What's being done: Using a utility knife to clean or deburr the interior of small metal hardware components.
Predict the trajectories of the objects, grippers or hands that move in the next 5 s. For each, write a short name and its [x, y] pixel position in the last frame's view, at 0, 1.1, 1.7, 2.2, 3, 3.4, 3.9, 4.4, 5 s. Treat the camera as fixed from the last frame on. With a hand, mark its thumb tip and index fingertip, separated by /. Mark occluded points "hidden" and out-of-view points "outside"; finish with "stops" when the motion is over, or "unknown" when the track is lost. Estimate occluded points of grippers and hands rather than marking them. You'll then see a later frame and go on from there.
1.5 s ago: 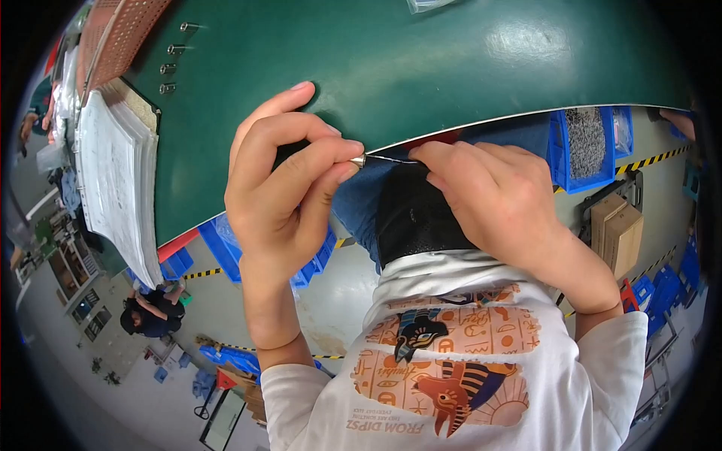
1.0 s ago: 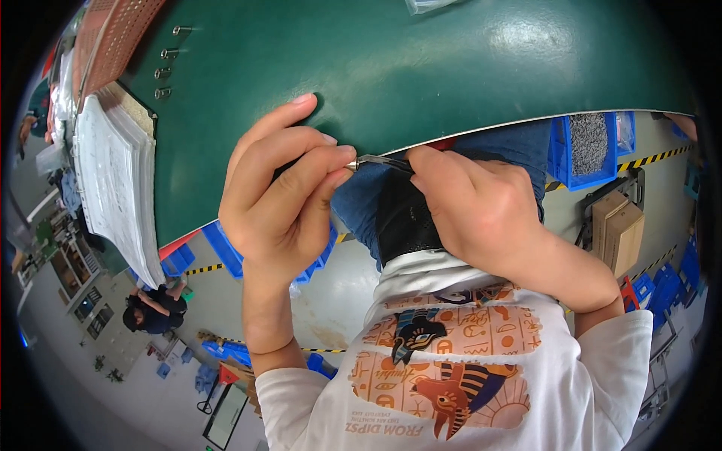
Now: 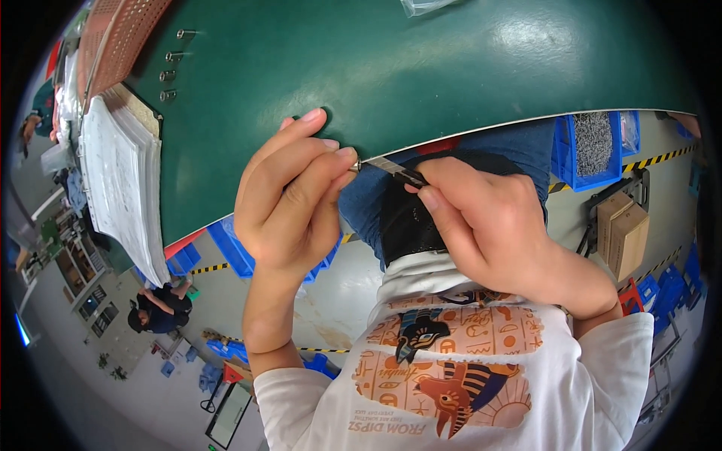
black utility knife: [417, 180] [398, 200] [422, 171] [449, 198] [462, 199] [460, 183] [431, 155] [413, 153] [407, 165]
small metal sleeve: [355, 166] [352, 165] [346, 152] [394, 203] [399, 216] [401, 211] [365, 149] [362, 152] [363, 156]
left hand: [350, 164]/[347, 155] [348, 159]/[345, 154] [336, 151]/[335, 148] [391, 203]/[375, 213] [396, 232]/[384, 208] [391, 223]/[381, 203] [352, 146]/[353, 140] [353, 152]/[355, 140] [354, 150]/[359, 142]
right hand: [432, 193]/[424, 180] [395, 208]/[397, 229] [428, 187]/[411, 214] [404, 215]/[400, 188] [409, 210]/[409, 202] [418, 191]/[417, 179] [451, 173]/[453, 154] [438, 172]/[439, 159] [422, 184]/[419, 163]

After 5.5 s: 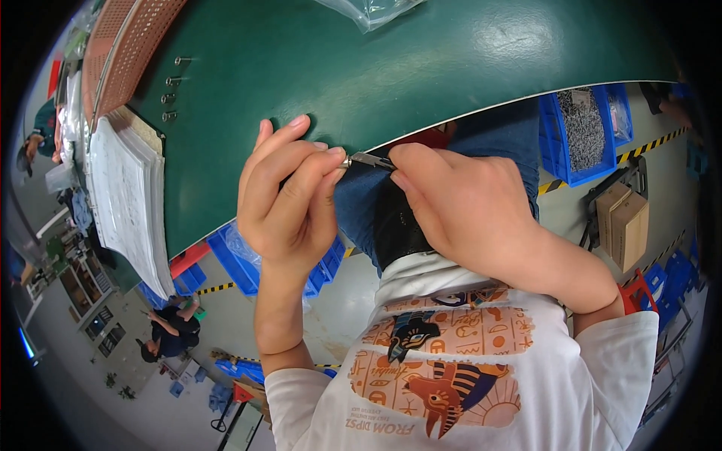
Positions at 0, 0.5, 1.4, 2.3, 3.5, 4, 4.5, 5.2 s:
black utility knife: [390, 166] [385, 172] [376, 187] [434, 197] [456, 203] [462, 136] [406, 151] [395, 161]
small metal sleeve: [345, 162] [346, 164] [342, 163] [380, 199] [399, 213] [299, 176] [350, 146] [352, 156]
left hand: [337, 160]/[338, 153] [339, 159]/[340, 152] [336, 157]/[336, 150] [382, 202]/[357, 213] [369, 226]/[371, 194] [296, 185]/[281, 172] [342, 149]/[342, 134] [349, 159]/[345, 147]
right hand: [409, 183]/[406, 172] [397, 189]/[399, 176] [377, 186]/[369, 215] [385, 221]/[388, 193] [401, 239]/[404, 196] [463, 151]/[458, 134] [419, 167]/[427, 158] [417, 176]/[408, 151]

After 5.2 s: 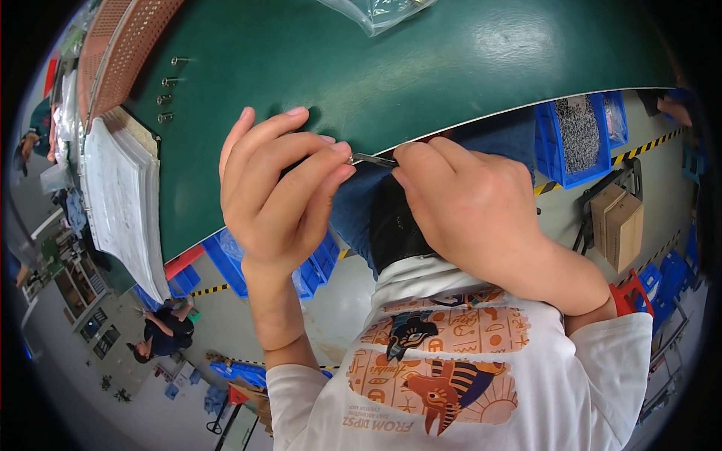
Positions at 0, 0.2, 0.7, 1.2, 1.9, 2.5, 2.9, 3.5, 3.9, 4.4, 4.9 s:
black utility knife: [393, 165] [403, 159] [399, 157] [404, 160] [394, 161] [388, 170] [391, 164] [390, 161] [386, 170] [379, 183] [413, 237]
left hand: [347, 163]/[343, 151] [348, 158]/[347, 139] [341, 157]/[349, 135] [340, 162]/[349, 142] [336, 164]/[348, 146] [337, 161]/[346, 144] [340, 161]/[348, 142] [342, 161]/[345, 143] stops
right hand: [414, 180]/[406, 155] [423, 172]/[421, 156] [417, 169]/[431, 174] [414, 175]/[431, 175] [418, 168]/[418, 165] [394, 184]/[406, 182] [394, 176]/[416, 175] [401, 170]/[413, 170] [390, 183]/[401, 177] [377, 193]/[387, 215] [374, 183]/[375, 233]

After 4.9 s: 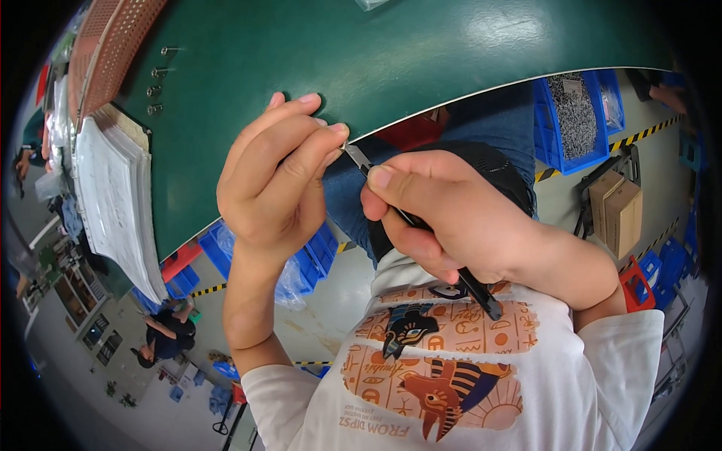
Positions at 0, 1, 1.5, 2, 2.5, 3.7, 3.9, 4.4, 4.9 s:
black utility knife: [417, 222] [444, 164] [454, 175] [451, 177] [481, 102] [465, 175] [524, 136] [565, 226] [553, 266]
small metal sleeve: [342, 145] [305, 179] [395, 187] [392, 195] [366, 181] [408, 209] [395, 200] [423, 205] [425, 208]
left hand: [335, 142]/[339, 125] [298, 183]/[293, 169] [398, 212]/[366, 190] [401, 221]/[366, 193] [364, 209]/[360, 173] [396, 231]/[390, 209] [374, 221]/[381, 200] [400, 222]/[408, 202] [408, 224]/[409, 201]
right hand: [375, 167]/[377, 219] [426, 183]/[427, 190] [409, 188]/[412, 173] [410, 193]/[410, 190] [479, 112]/[465, 123] [487, 180]/[494, 160] [520, 128]/[499, 112] [523, 280]/[517, 199] [492, 282]/[494, 249]

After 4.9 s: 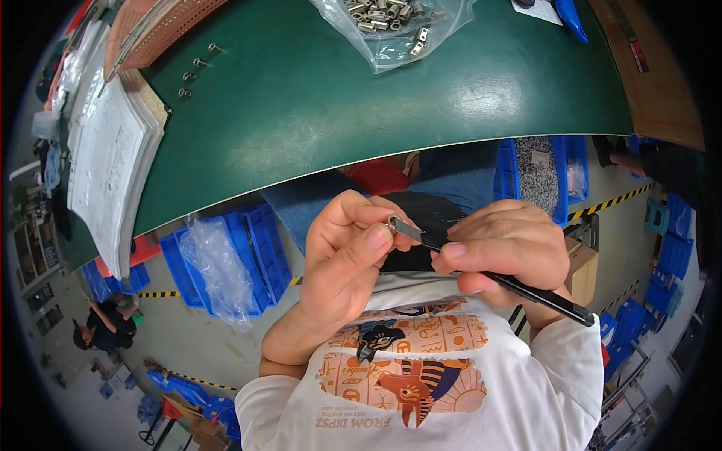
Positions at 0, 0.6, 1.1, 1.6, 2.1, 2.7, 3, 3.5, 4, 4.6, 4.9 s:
black utility knife: [492, 274] [482, 280] [488, 277] [492, 275] [486, 279] [491, 276] [488, 278] [509, 242] [510, 194] [524, 181] [511, 199]
small metal sleeve: [393, 223] [389, 222] [389, 224] [385, 224] [387, 226] [391, 227] [391, 225] [395, 227] [413, 246] [418, 256] [406, 234]
left hand: [378, 235]/[381, 216] [375, 232]/[377, 220] [374, 235]/[376, 222] [367, 234]/[373, 221] [367, 233]/[376, 223] [371, 234]/[384, 219] [369, 232]/[381, 217] [366, 229]/[388, 216] [387, 245]/[403, 230] [392, 253]/[417, 252] [376, 234]/[396, 228]
right hand: [442, 287]/[444, 257] [433, 280]/[434, 250] [440, 289]/[439, 255] [440, 286]/[441, 255] [436, 280]/[435, 254] [446, 289]/[443, 256] [438, 283]/[437, 253] [476, 257]/[458, 238] [480, 214]/[464, 222] [509, 207]/[490, 212] [493, 219]/[477, 203]

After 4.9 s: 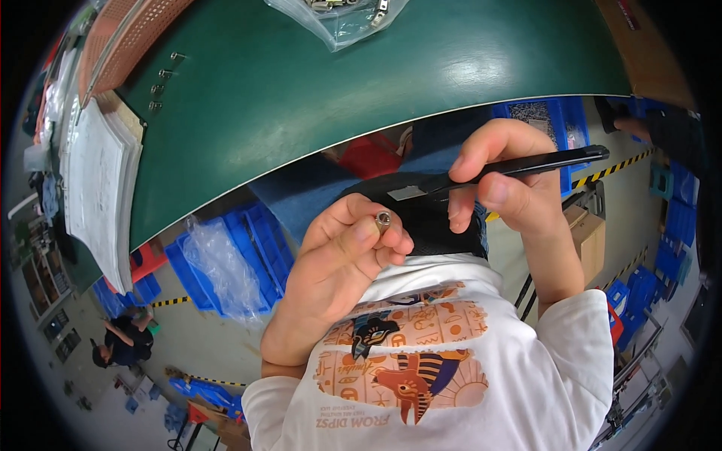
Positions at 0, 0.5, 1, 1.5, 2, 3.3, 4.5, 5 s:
black utility knife: [499, 170] [460, 213] [447, 222] [447, 231] [441, 206] [473, 122] [436, 149] [437, 184]
small metal sleeve: [382, 220] [377, 224] [375, 227] [379, 240] [357, 225] [166, 92] stops
small metal sleeve: hidden hidden hidden hidden hidden hidden [371, 128] [379, 165]
left hand: [355, 222]/[376, 214] [381, 246]/[355, 219] [382, 233]/[360, 235] [376, 237]/[375, 245] [374, 213]/[366, 221] [382, 48]/[388, 17] [366, 128]/[377, 120] [351, 160]/[390, 157]
right hand: [480, 194]/[460, 178] [412, 219]/[402, 202] [397, 223]/[394, 211] [402, 231]/[394, 220] [383, 218]/[388, 206] [432, 102]/[447, 100] [380, 140]/[388, 111] [377, 177]/[383, 151]

